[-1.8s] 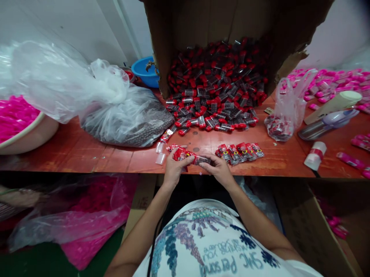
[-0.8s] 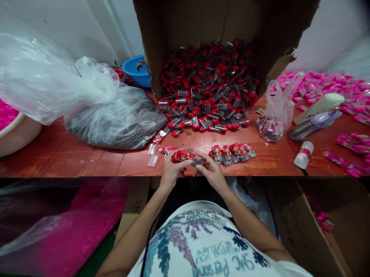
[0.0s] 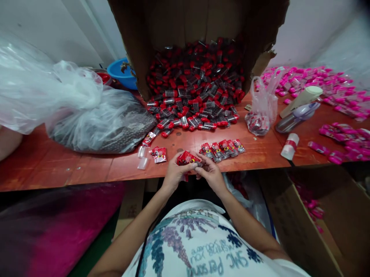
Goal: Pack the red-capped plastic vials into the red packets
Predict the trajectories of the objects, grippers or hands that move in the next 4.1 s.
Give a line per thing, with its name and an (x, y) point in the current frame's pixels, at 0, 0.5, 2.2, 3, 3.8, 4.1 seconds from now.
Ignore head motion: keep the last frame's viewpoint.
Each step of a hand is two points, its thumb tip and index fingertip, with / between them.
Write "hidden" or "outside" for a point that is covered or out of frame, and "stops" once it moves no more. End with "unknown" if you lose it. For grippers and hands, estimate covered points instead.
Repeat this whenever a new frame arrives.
bunch of empty red packets: (182, 159) (192, 161) (203, 157) (170, 150) (182, 149) (172, 147)
red-capped vial with red packet: (193, 159) (204, 161) hidden hidden hidden hidden
left hand: (195, 165)/(189, 152) (206, 165)/(199, 155) (209, 154)/(210, 152) (177, 147)/(175, 147) (186, 149)/(185, 145) (180, 144)/(176, 145)
right hand: (197, 169)/(196, 155) (207, 169)/(207, 162) (210, 163)/(211, 157) (184, 147)/(182, 148) (189, 143)/(192, 135) (206, 125)/(207, 124)

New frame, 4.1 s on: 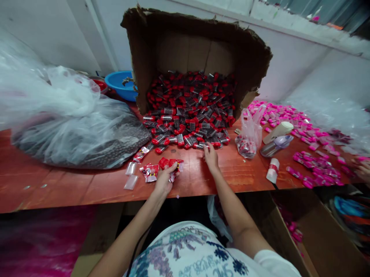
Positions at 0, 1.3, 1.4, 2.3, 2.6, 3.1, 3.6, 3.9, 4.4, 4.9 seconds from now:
bunch of empty red packets: (169, 166) (162, 169) (162, 170) (160, 171) (160, 172) (160, 169) (162, 168) (165, 168) (169, 172) (172, 178)
red-capped vial with red packet: hidden (184, 175) (185, 175) (183, 179) (182, 176) (178, 171) (179, 171) (180, 171) (180, 174) (202, 171)
left hand: (178, 163)/(174, 164) (173, 166)/(172, 167) (175, 168)/(173, 167) (178, 173)/(174, 174) (180, 176)/(177, 174) (178, 175)/(174, 171) (179, 173)/(175, 171) (182, 175)/(176, 172) (184, 179)/(181, 176) (176, 174)/(178, 172)
right hand: (204, 146)/(204, 145) (188, 179)/(184, 167) (189, 179)/(185, 167) (187, 184)/(183, 175) (188, 181)/(185, 172) (188, 179)/(187, 174) (187, 178)/(186, 175) (186, 179)/(185, 175) (184, 184)/(184, 170) (206, 176)/(207, 170)

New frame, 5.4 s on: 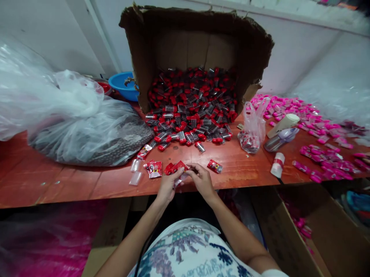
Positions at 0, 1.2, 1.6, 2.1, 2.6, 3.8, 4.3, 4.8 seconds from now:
bunch of empty red packets: (176, 170) (166, 170) (166, 171) (162, 169) (164, 168) (168, 165) (168, 166) (172, 168)
red-capped vial with red packet: (199, 147) (187, 171) (184, 172) (184, 173) (184, 173) (181, 169) (182, 167) (184, 168)
left hand: (185, 169)/(183, 169) (171, 163)/(170, 165) (172, 164)/(170, 167) (172, 164)/(170, 166) (180, 172)/(172, 160) (185, 173)/(178, 159) (182, 169)/(179, 168) (188, 173)/(183, 170)
right hand: (187, 172)/(184, 166) (189, 177)/(187, 170) (186, 177)/(184, 170) (185, 178)/(183, 170) (187, 180)/(183, 169) (188, 177)/(187, 171) stops

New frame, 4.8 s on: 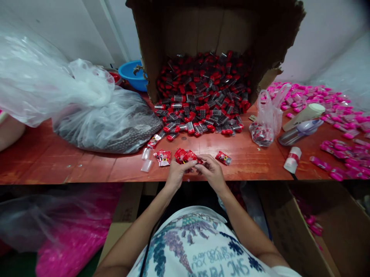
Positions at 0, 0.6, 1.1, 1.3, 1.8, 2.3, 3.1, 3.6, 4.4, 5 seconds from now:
bunch of empty red packets: (180, 156) (182, 161) (177, 157) (171, 157) (170, 160) (170, 160) (167, 158) (167, 158) (169, 158) (172, 154)
red-capped vial with red packet: (193, 158) (222, 149) (232, 152) stops
red-capped vial with red packet: hidden hidden hidden hidden hidden (184, 157) (189, 159) (189, 161) (190, 161) (188, 157)
left hand: (196, 162)/(191, 159) (186, 157)/(186, 153) (187, 155)/(184, 153) (181, 155)/(176, 152) (170, 150)/(169, 151) (170, 149)/(171, 151) (173, 152)/(171, 153) (176, 154)/(173, 153) (184, 160)/(178, 151) (187, 158)/(183, 156)
right hand: (198, 166)/(197, 158) (223, 155)/(225, 149) (190, 158)/(187, 153) (186, 154)/(181, 150) (191, 137)/(187, 130) (186, 157)/(181, 154) (191, 156)/(188, 156) (191, 160)/(190, 156) (189, 165)/(189, 158) (191, 163)/(189, 154)

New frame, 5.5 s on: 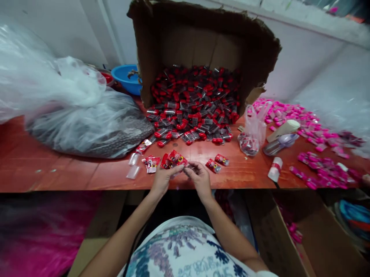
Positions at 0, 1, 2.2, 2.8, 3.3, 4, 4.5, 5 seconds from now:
bunch of empty red packets: (167, 162) (162, 162) (163, 164) (168, 165) (167, 165) (169, 165) (166, 162) (157, 165)
left hand: (183, 166)/(180, 161) (174, 161)/(171, 161) (181, 168)/(177, 167) (184, 167)/(179, 168) (179, 167)/(173, 165) (176, 166)/(173, 164) (181, 166)/(171, 161) (171, 165)/(167, 159)

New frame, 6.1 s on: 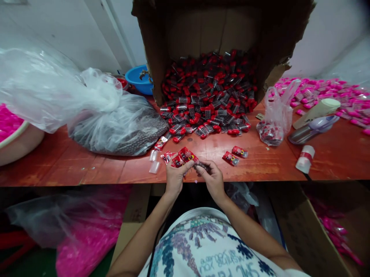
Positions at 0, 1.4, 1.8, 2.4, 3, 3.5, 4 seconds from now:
bunch of empty red packets: (178, 160) (181, 162) (181, 160) (176, 160) (177, 159) (185, 161) (192, 167)
red-capped vial with red packet: (193, 158) (193, 155) (195, 158) (190, 161) (189, 157) (198, 159) (222, 156)
left hand: (193, 162)/(188, 158) (197, 162)/(191, 156) (193, 159)/(192, 151) (195, 162)/(187, 152) (197, 161)/(190, 159) (198, 160)/(192, 165) (195, 155)/(197, 156)
right hand: (199, 168)/(199, 164) (200, 162)/(198, 160) (202, 160)/(197, 162) (196, 170)/(193, 166) (198, 168)/(197, 157) (204, 165)/(201, 159) (210, 162)/(207, 158)

